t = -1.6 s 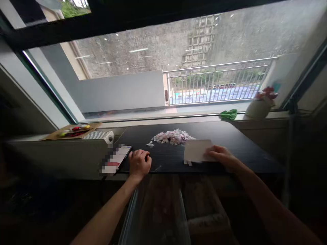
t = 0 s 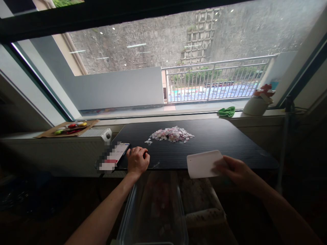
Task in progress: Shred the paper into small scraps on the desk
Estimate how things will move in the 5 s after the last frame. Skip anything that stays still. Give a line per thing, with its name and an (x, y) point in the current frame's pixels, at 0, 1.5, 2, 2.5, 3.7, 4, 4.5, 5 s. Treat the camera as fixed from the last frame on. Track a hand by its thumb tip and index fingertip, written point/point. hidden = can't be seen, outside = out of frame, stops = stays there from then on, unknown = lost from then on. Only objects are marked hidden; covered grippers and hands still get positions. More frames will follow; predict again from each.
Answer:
white plastic scraper card: (205, 164) hidden hidden hidden (201, 137) (199, 139) (197, 146) (199, 150)
clear plastic bin: (154, 208) (154, 210) (160, 209) (160, 203) stops
left hand: (146, 153)/(148, 152) (136, 176)/(136, 177) (146, 178)/(147, 185) (149, 148)/(150, 150) (157, 150)/(158, 147) stops

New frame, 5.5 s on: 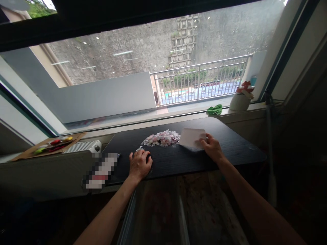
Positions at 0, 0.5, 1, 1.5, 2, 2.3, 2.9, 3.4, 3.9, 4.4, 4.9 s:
white plastic scraper card: (193, 139) (185, 142) (193, 138) (181, 148) (183, 150) (178, 152) (174, 155) (172, 159) (170, 160) (189, 138) (180, 145)
left hand: (149, 157)/(151, 154) (149, 157)/(151, 155) (149, 157)/(151, 155) (150, 157)/(151, 155) (150, 157)/(151, 155) (150, 157)/(151, 155) (150, 157)/(151, 155) (150, 157)/(151, 155) (150, 157)/(151, 155) (139, 154)/(144, 153) (139, 163)/(140, 164)
right hand: (199, 139)/(199, 136) (192, 143)/(193, 140) (198, 142)/(198, 141) (188, 148)/(187, 147) (190, 149)/(189, 147) (185, 152)/(184, 150) (180, 154)/(178, 151) (178, 157)/(175, 153) (175, 158)/(173, 155) (193, 141)/(194, 139) (187, 144)/(187, 143)

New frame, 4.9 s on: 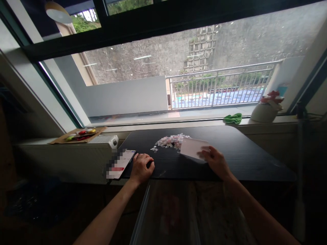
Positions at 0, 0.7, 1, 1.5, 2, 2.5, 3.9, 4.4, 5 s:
white plastic scraper card: (195, 150) (197, 159) (188, 155) (188, 155) (199, 162) (189, 174) (185, 164) (154, 144) (165, 159)
small cluster of paper scraps: (154, 148) (154, 148) (154, 148) (154, 148) (154, 148) (154, 148) (154, 148) (154, 149) (162, 156)
right hand: (202, 150)/(202, 149) (203, 163)/(202, 162) (193, 162)/(192, 160) (195, 159)/(193, 157) (206, 172)/(201, 167) (200, 183)/(195, 178) (192, 165)/(190, 162) (162, 144)/(158, 143) (174, 161)/(171, 165)

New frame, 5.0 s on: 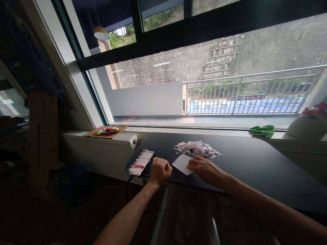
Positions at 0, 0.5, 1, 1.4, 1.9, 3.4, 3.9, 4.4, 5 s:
white plastic scraper card: (184, 164) (208, 160) (209, 161) (207, 162) (209, 162) (213, 161) (213, 161) (210, 162) (240, 178)
small cluster of paper scraps: (180, 161) (186, 168) stops
left hand: (168, 163)/(168, 169) (174, 164)/(175, 166) stops
right hand: (193, 167)/(190, 171) (217, 161)/(213, 159) (217, 164)/(212, 160) (216, 165)/(211, 162) (219, 165)/(214, 162) (224, 165)/(219, 164) (223, 165)/(219, 163) (219, 165)/(215, 161) (253, 179)/(247, 176)

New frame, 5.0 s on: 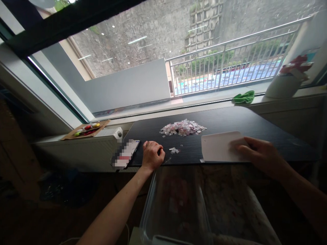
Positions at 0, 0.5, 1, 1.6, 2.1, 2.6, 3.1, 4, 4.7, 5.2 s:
white plastic scraper card: (222, 147) (218, 146) (206, 138) (192, 144) (195, 141) (194, 147) (191, 148) (192, 142) (188, 145) (187, 146)
small cluster of paper scraps: (174, 150) (174, 150) (174, 150) (174, 150) (174, 150) (174, 150) (174, 150) (174, 150) (172, 151) (176, 158)
right hand: (233, 146)/(228, 144) (231, 144)/(224, 142) (216, 139)/(210, 137) (202, 143)/(198, 142) (203, 141)/(199, 140) (201, 145)/(197, 144) (198, 147)/(194, 145) (196, 144)/(193, 141) (193, 146)/(191, 144) (192, 146)/(191, 146)

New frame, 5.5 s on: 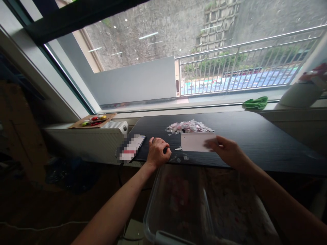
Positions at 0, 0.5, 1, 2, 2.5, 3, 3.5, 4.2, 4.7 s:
white plastic scraper card: (198, 142) (205, 148) (205, 150) (208, 141) (209, 137) (203, 147) (200, 151) (203, 150) (199, 150)
right hand: (206, 144)/(204, 143) (214, 148)/(210, 146) (214, 150)/(210, 148) unknown

